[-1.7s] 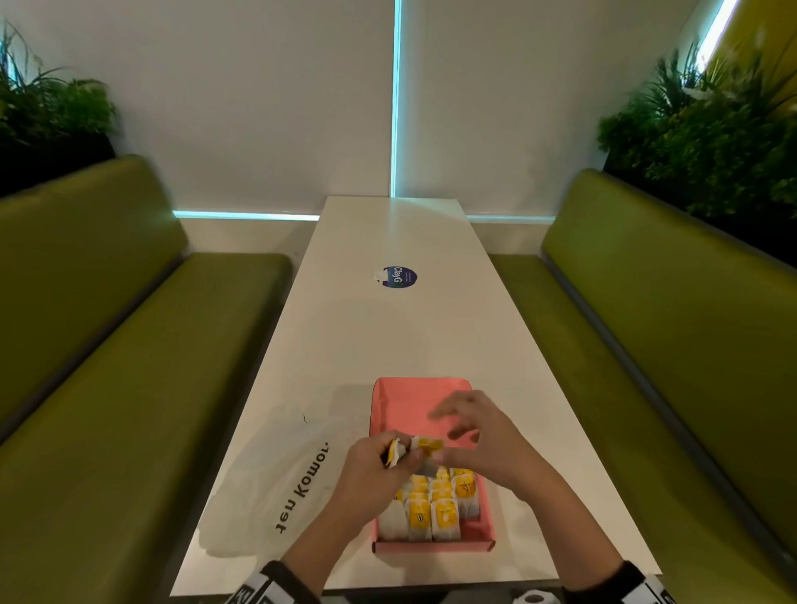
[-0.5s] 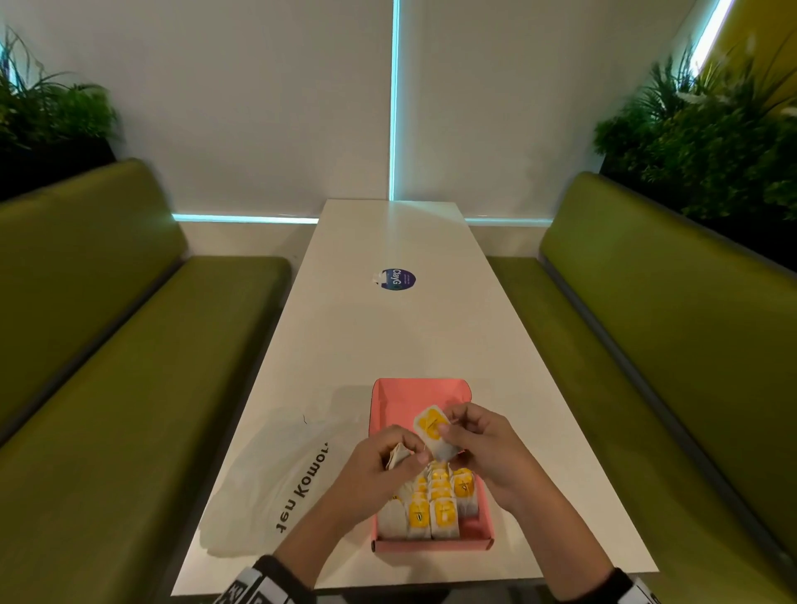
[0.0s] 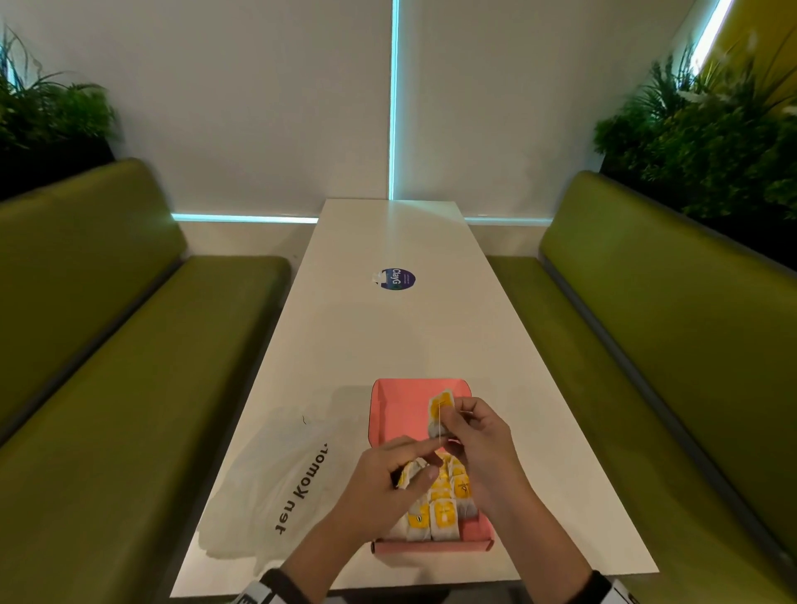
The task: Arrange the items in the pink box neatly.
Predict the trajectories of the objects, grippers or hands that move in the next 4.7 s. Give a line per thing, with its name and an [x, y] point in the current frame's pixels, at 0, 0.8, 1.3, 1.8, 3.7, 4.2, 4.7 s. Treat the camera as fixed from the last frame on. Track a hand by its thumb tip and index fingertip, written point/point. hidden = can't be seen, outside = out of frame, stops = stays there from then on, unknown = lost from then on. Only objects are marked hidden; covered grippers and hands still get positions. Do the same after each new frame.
tea bag with yellow tag: [440, 413] [438, 404] [428, 410] [429, 409] hidden [468, 510] [468, 510]
handful of tea bags: [410, 472] [393, 467] [390, 439] [389, 437] [436, 502] stops
left hand: [436, 468]/[450, 438] [424, 455]/[435, 450] [429, 429]/[429, 430] [427, 429]/[426, 431] [457, 515]/[445, 498] [452, 515]/[435, 490] [438, 506]/[432, 487]
right hand: [440, 411]/[440, 410] [439, 402]/[444, 406] [432, 410]/[435, 413] [431, 408]/[433, 410] [470, 494]/[463, 494] [485, 469]/[467, 454] [466, 514]/[466, 511]

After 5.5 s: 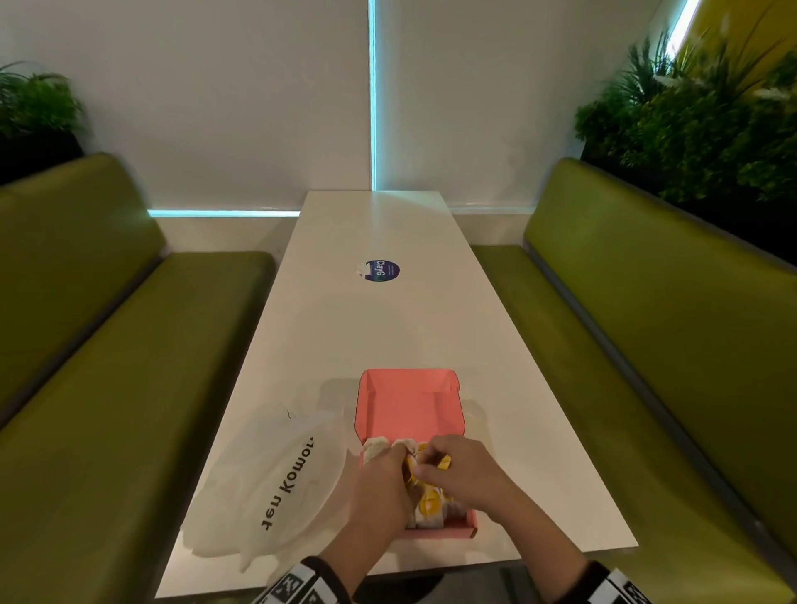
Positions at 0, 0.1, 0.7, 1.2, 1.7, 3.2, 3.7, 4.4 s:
tea bag with yellow tag: [412, 466] [410, 465] [419, 437] [441, 414] [427, 446] [421, 414] [427, 435] [437, 422]
handful of tea bags: [408, 472] [407, 472] [382, 467] [376, 452] [369, 435] [377, 425] [366, 422] [383, 439]
left hand: [421, 471]/[413, 450] [421, 474]/[415, 451] [397, 481]/[400, 460] [387, 439]/[391, 434] [393, 423]/[398, 417] [403, 415]/[410, 414] [389, 411]/[396, 408] [422, 429]/[415, 421]
right hand: [413, 465]/[418, 469] [413, 465]/[419, 470] [423, 439]/[427, 439] [441, 412]/[442, 406] [431, 439]/[442, 440] [426, 418]/[422, 414] [425, 429]/[432, 426] [423, 422]/[429, 411]

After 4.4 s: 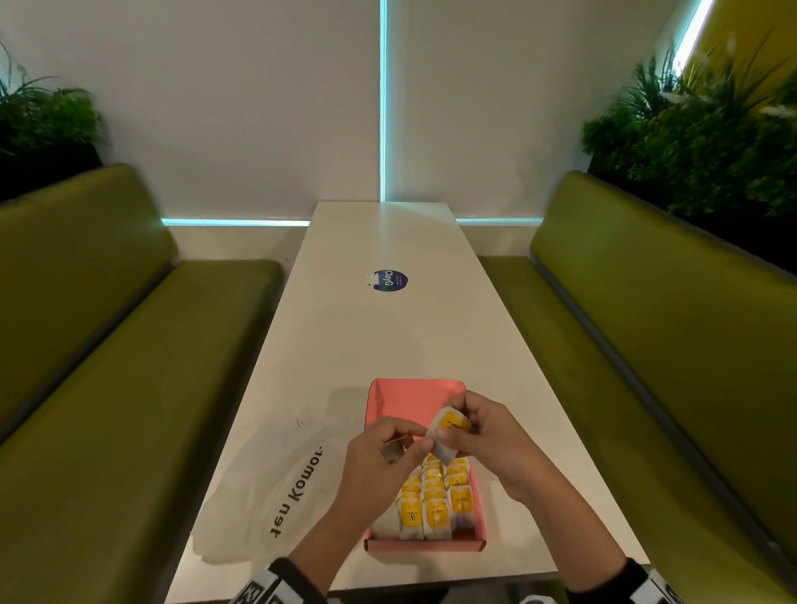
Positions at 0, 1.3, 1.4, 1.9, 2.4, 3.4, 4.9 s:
tea bag with yellow tag: [447, 432] [446, 416] [449, 415] [438, 421] [446, 433] [478, 478] [460, 512]
handful of tea bags: [394, 448] [416, 479] [415, 479] [400, 449] [404, 458] [425, 483] hidden
left hand: [432, 439]/[425, 430] [452, 470]/[466, 443] [448, 472]/[463, 444] [438, 445]/[438, 428] [436, 454]/[440, 448] [446, 496]/[439, 475] [449, 499]/[441, 462]
right hand: [433, 432]/[440, 421] [443, 416]/[451, 405] [445, 413]/[453, 403] [435, 425]/[445, 421] [447, 431]/[451, 419] [475, 488]/[480, 487] [471, 476]/[462, 455]

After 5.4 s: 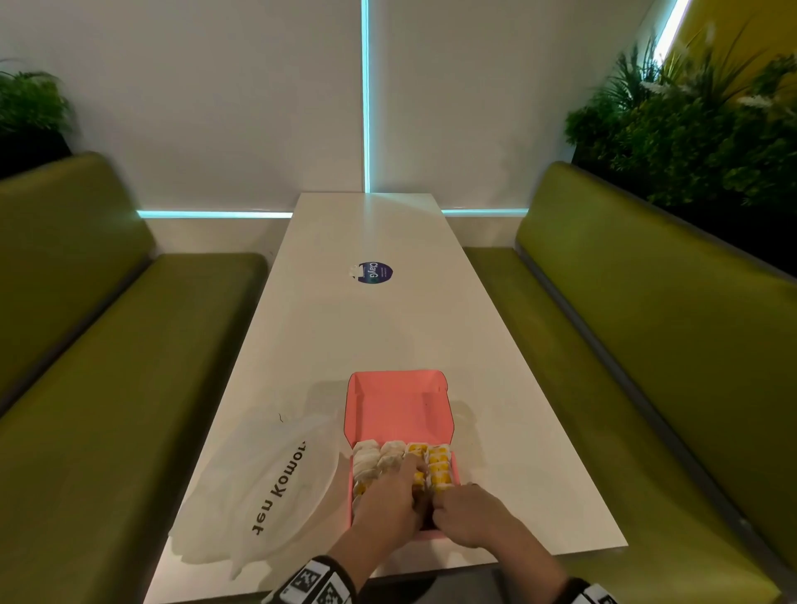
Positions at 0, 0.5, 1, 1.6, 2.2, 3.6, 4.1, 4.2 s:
tea bag with yellow tag: hidden hidden [403, 474] [393, 469] [401, 456] [400, 451] [429, 396] [409, 438]
handful of tea bags: hidden hidden [393, 478] [382, 474] [375, 473] [374, 458] [362, 449] [350, 445]
left hand: [425, 486]/[424, 462] [414, 484]/[419, 449] [421, 487]/[390, 402] [416, 480]/[400, 422] [414, 475]/[405, 436] [412, 451]/[412, 428] [394, 431]/[391, 407] [375, 419]/[378, 401]
right hand: [436, 509]/[440, 520] [439, 502]/[441, 500] [409, 452]/[400, 444] [402, 457]/[403, 447] [411, 449]/[418, 445] [414, 439]/[411, 434] [429, 392]/[438, 401] [410, 447]/[417, 448]

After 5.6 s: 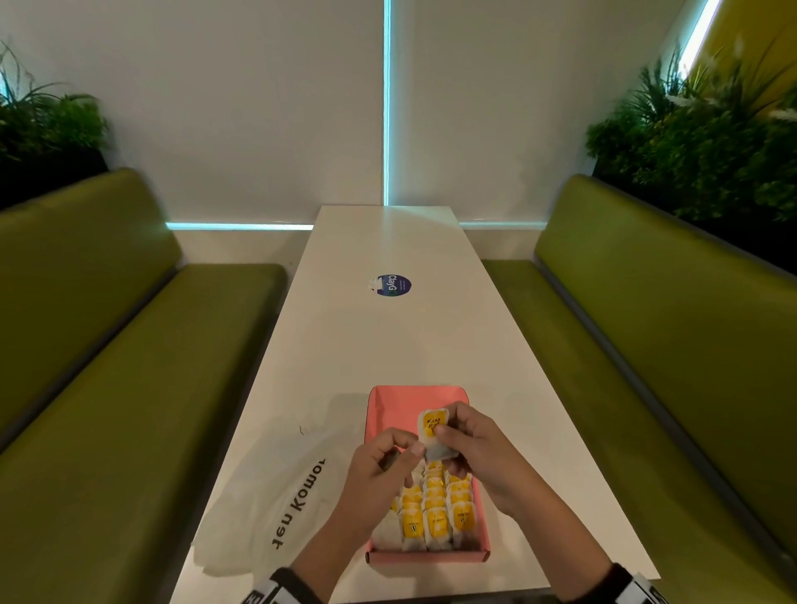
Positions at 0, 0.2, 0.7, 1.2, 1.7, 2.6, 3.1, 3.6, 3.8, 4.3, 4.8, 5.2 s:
tea bag with yellow tag: [436, 432] [438, 429] [439, 421] [439, 434] [469, 490] hidden hidden hidden hidden hidden hidden hidden
handful of tea bags: [389, 460] [393, 466] [404, 492] [406, 464] [431, 501] hidden hidden hidden hidden hidden hidden hidden
left hand: [418, 444]/[420, 455] [428, 457]/[428, 461] [432, 462]/[445, 443] [442, 451]/[443, 450] [459, 514]/[451, 499] [448, 508]/[450, 494] [443, 550]/[436, 531] [444, 510]/[444, 497] [450, 518]/[446, 499] [411, 529]/[422, 505] [448, 550]/[449, 531] [441, 548]/[437, 529]
right hand: [435, 429]/[439, 433] [436, 425]/[440, 426] [444, 415]/[439, 417] [440, 432]/[442, 425] [456, 500]/[466, 494] [471, 528]/[472, 533] [462, 532]/[464, 504] [457, 537]/[470, 534] [458, 529]/[462, 528] [466, 535]/[459, 499] [453, 548]/[455, 524] [463, 553]/[461, 537]

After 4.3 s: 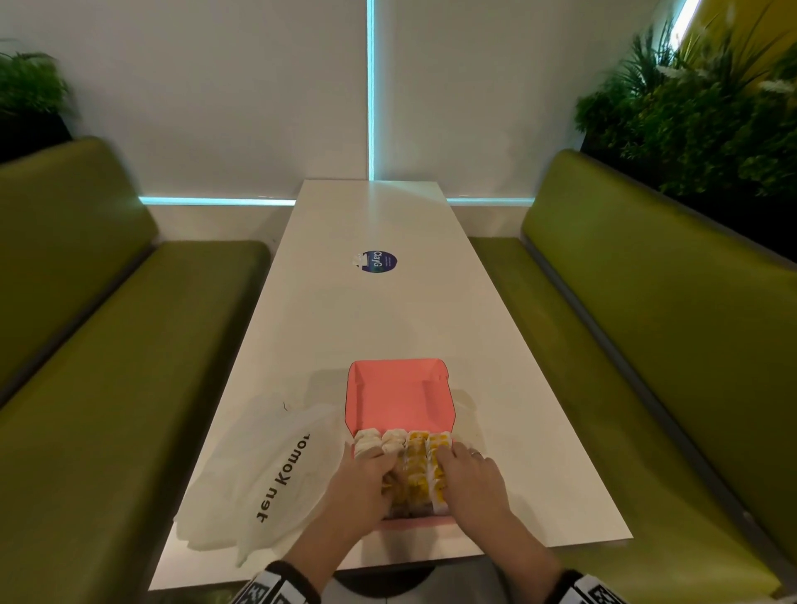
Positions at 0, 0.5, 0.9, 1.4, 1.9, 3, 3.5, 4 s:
tea bag with yellow tag: hidden hidden hidden [392, 464] [410, 435] [418, 476] [414, 432] [421, 422]
handful of tea bags: hidden hidden hidden [380, 466] [382, 467] [353, 428] [375, 442] [373, 440]
left hand: [394, 499]/[406, 476] [431, 517]/[433, 500] [424, 516]/[420, 498] [377, 401]/[406, 406] [402, 431]/[404, 442] [381, 410]/[384, 404] [414, 443]/[411, 416] [417, 433]/[407, 406]
right hand: [449, 503]/[443, 470] [435, 515]/[439, 494] [446, 520]/[444, 505] [386, 476]/[383, 452] [415, 438]/[419, 424] [416, 465]/[423, 465] [416, 438]/[422, 435] [420, 420]/[424, 425]

